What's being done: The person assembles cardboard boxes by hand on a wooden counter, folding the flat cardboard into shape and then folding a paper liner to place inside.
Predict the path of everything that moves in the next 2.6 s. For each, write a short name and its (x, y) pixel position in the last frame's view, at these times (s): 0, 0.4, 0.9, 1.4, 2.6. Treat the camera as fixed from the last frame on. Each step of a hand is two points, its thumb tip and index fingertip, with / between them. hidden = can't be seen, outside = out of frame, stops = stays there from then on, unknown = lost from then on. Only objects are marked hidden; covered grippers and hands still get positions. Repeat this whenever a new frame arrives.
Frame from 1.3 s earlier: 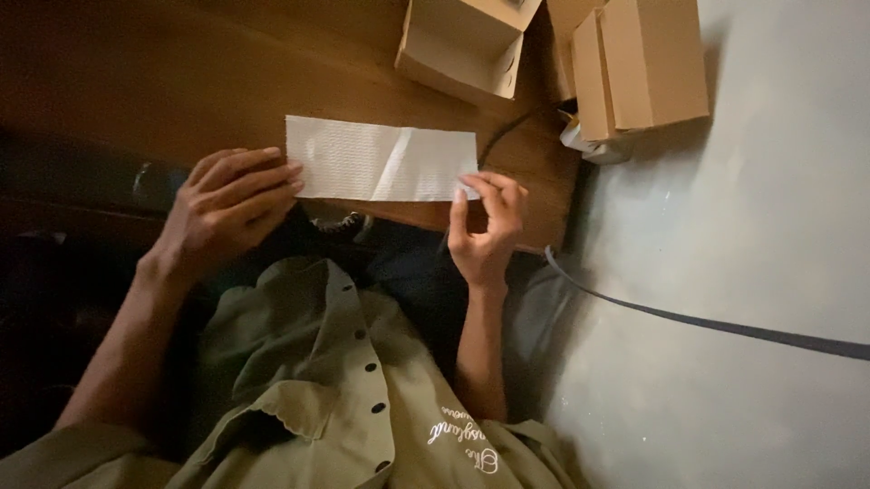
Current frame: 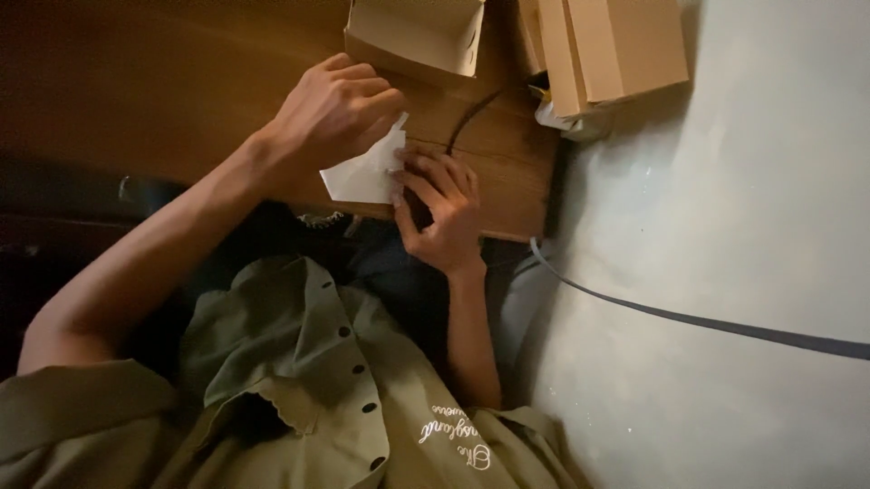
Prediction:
white paper liner: (367, 168) (372, 166) (372, 162) (373, 157) (374, 143)
left hand: (397, 106)/(389, 111) (411, 104)/(401, 110) (412, 108)/(407, 99) (409, 112)/(402, 111) (380, 123)/(381, 110)
right hand: (396, 194)/(396, 177) (395, 191)/(393, 173) (393, 192)/(394, 165) (394, 190)/(393, 166) (393, 186)/(391, 156)

